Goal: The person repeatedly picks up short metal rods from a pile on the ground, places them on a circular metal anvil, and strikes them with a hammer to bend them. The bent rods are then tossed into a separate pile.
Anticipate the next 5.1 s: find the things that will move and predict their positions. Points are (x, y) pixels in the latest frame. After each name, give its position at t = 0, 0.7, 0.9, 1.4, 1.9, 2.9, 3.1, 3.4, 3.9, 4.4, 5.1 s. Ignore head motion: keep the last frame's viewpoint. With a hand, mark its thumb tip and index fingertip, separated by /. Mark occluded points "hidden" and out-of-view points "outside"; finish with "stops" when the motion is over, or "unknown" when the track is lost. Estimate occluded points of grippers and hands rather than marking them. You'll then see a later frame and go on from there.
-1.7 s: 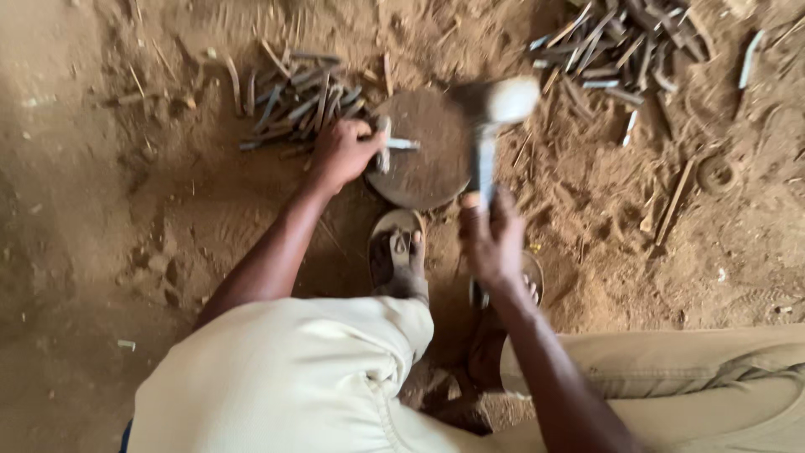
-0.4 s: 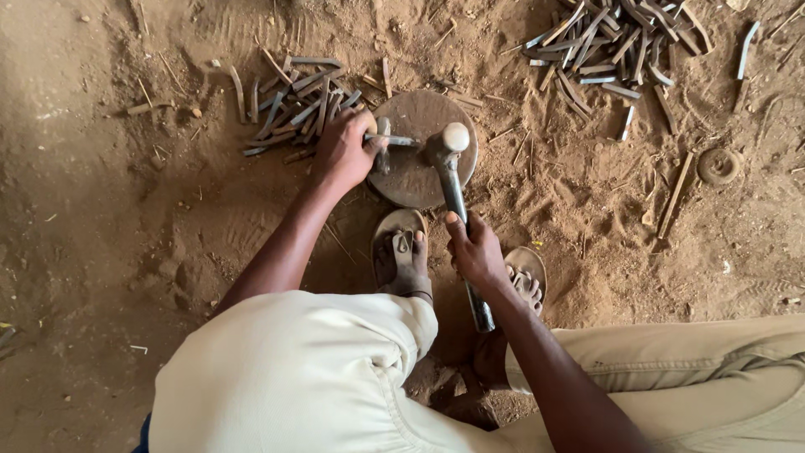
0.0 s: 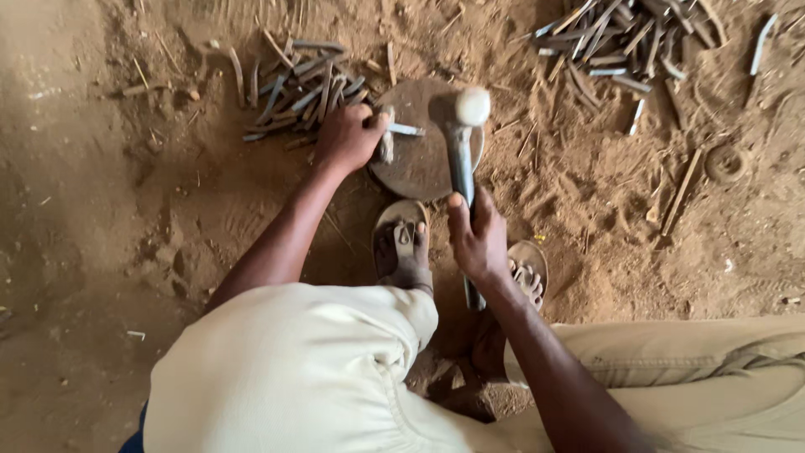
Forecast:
metal-handled hammer: (462, 170) (514, 183) (465, 171) (466, 184) (471, 173) (589, 130) (464, 175) (554, 129) (610, 120) (487, 181) (466, 188)
left hand: (389, 113)/(370, 133) (390, 118)/(370, 131) (387, 115)/(375, 125) (375, 117)/(370, 137) (386, 121)/(371, 132) (392, 113)/(373, 125) (389, 122)/(376, 130) (388, 124)/(372, 138) (387, 124)/(377, 137) (382, 122)/(373, 142) (376, 124)/(376, 142)
right hand: (454, 197)/(457, 207) (498, 192)/(494, 188) (455, 199)/(468, 191) (456, 200)/(462, 215) (464, 196)/(462, 207) (536, 180)/(522, 188) (454, 188)/(453, 200) (526, 176)/(511, 170) (564, 162)/(538, 175) (478, 198)/(478, 215) (463, 205)/(471, 221)

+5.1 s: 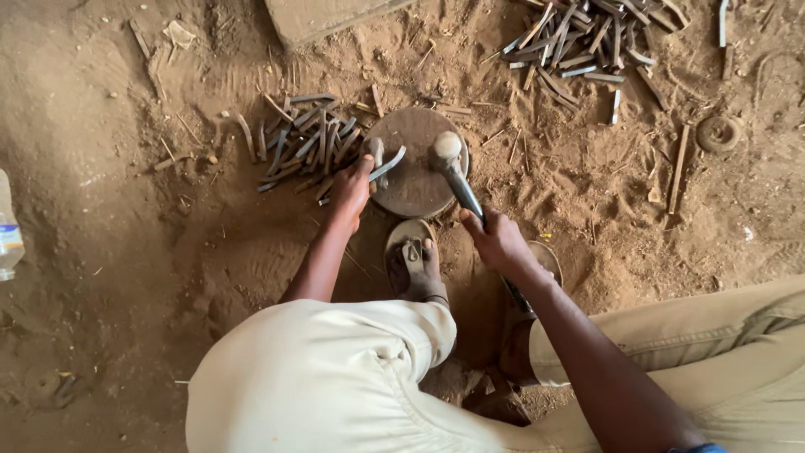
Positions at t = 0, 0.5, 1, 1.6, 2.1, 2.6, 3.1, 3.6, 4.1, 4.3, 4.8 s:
metal-handled hammer: (465, 198) (466, 201) (465, 202) (465, 203) (464, 202) (437, 217) (479, 191) (591, 197) (581, 191) stops
short blue-grey metal rod: (387, 165) (386, 162) (384, 162) (346, 150) hidden hidden hidden hidden hidden hidden hidden
left hand: (373, 154)/(376, 170) (374, 166)/(358, 168) (365, 160)/(354, 178) (322, 153)/(328, 168) (265, 184)/(258, 198) (354, 83)/(358, 77) (352, 61)/(354, 48) (339, 99)/(341, 74) (316, 108)/(314, 83) (307, 112)/(306, 84) (350, 84)/(351, 57)
right hand: (464, 213)/(477, 229) (460, 221)/(473, 229) (460, 223)/(472, 230) (459, 223)/(472, 231) (453, 223)/(468, 235) (418, 243)/(429, 251) (467, 232)/(481, 219) (589, 226)/(595, 219) (568, 101)/(568, 100) (559, 109)/(565, 108) (551, 97)/(551, 105)

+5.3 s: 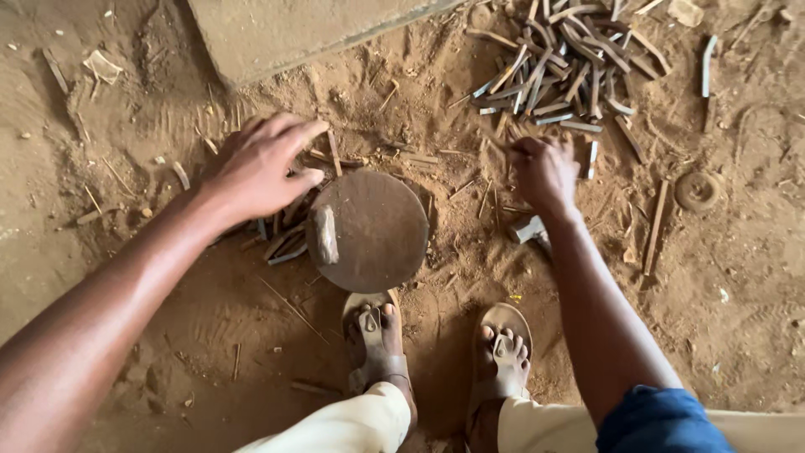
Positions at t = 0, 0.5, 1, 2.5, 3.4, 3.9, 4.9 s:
small bunch of brown metal rods: (467, 155) (416, 164) (411, 175) (396, 147) hidden hidden hidden
left hand: (320, 180)/(325, 121) (298, 196)/(300, 147) (314, 185)/(319, 131) (270, 216)/(271, 169) (247, 305)/(227, 280) (262, 307)/(245, 279) (269, 292)/(255, 262)
right hand: (499, 146)/(499, 145) (415, 174)/(423, 159) (398, 191)/(423, 166) (407, 167)/(415, 162) (346, 140)/(355, 143) (408, 158)/(413, 157) (542, 186)/(540, 173)

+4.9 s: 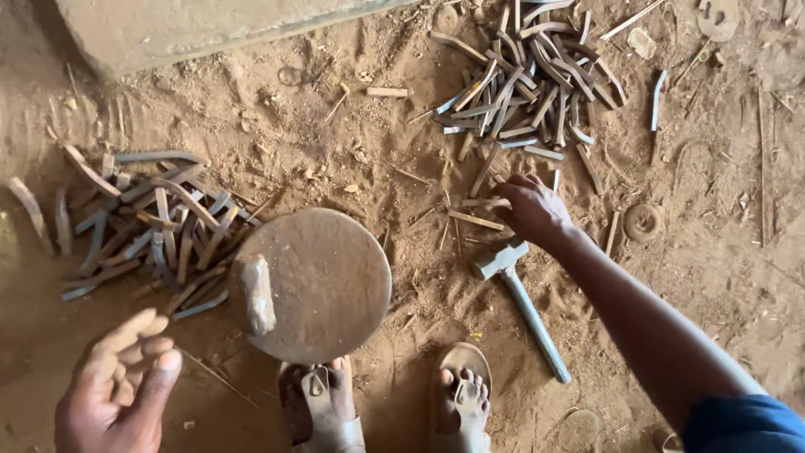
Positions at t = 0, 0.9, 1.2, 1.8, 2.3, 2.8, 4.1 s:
metal-handled hammer: (526, 306) (517, 287) (512, 273) (501, 286) (509, 297) (429, 336) (401, 344)
short rusty metal rod: hidden (290, 275) (297, 268) (312, 255) (305, 255) (301, 263) (297, 257)
left hand: (174, 359)/(150, 317) (251, 289)/(227, 255) (272, 271)/(245, 270) (291, 253)/(276, 277) (279, 247)/(276, 265) (279, 271)/(262, 271) (269, 251)/(265, 257)
right hand: (494, 206)/(492, 193) (493, 264)/(510, 250) (498, 282)/(517, 272) (485, 300)/(510, 289) (496, 301)/(492, 301) (425, 342)/(423, 340) (395, 353)/(402, 322)

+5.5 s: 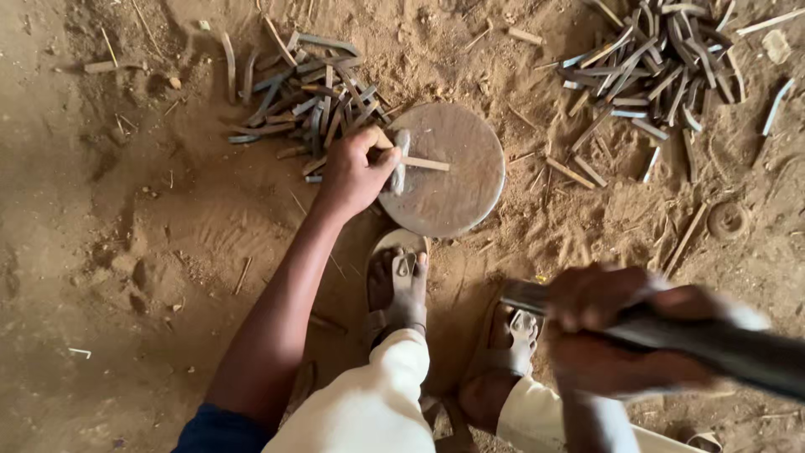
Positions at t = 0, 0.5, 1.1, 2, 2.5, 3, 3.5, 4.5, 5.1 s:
metal-handled hammer: (704, 342) (491, 224) (584, 261) (694, 252) (646, 216) (488, 235) (485, 240) (702, 314) (491, 243)
left hand: (393, 153)/(386, 161) (391, 151)/(383, 153) (402, 138)/(390, 143) (390, 161)/(380, 165) (393, 156)/(387, 161) (394, 164)/(388, 165) (393, 148)/(383, 160) (396, 161)/(390, 166) (395, 150)/(380, 167)
right hand: (613, 296)/(572, 263) (476, 258)/(470, 264) (517, 261)/(498, 260) (594, 277)/(568, 262) (586, 263)/(559, 270) (476, 265)/(474, 286) (482, 265)/(476, 288) (618, 308)/(566, 289) (489, 267)/(489, 290)

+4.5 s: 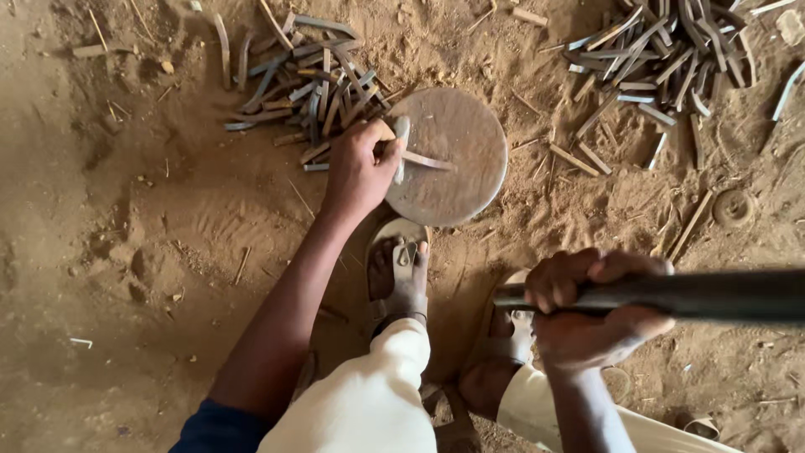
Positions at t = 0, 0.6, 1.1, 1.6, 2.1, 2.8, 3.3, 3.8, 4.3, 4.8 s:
metal-handled hammer: (704, 296) (492, 228) (491, 226) (493, 226) (511, 220) (521, 229) (493, 225) (489, 229) stops
short rusty metal rod: (420, 160) (417, 154) (417, 156) (414, 190) (418, 189) (417, 187) (414, 191) (406, 185) (407, 149) (344, 106)
left hand: (398, 145)/(391, 151) (397, 134)/(381, 151) (396, 143)/(387, 158) (402, 213)/(394, 219) (409, 211)/(407, 232) (410, 210)/(411, 234) (404, 213)/(413, 223) (398, 204)/(385, 213) (390, 147)/(373, 153) (317, 113)/(317, 130)
right hand: (620, 291)/(568, 272) (490, 253)/(490, 275) (487, 249)/(485, 273) (489, 249)/(482, 262) (497, 250)/(495, 242) (502, 254)/(500, 240) (487, 245)/(482, 243) (482, 245)/(481, 247) stops

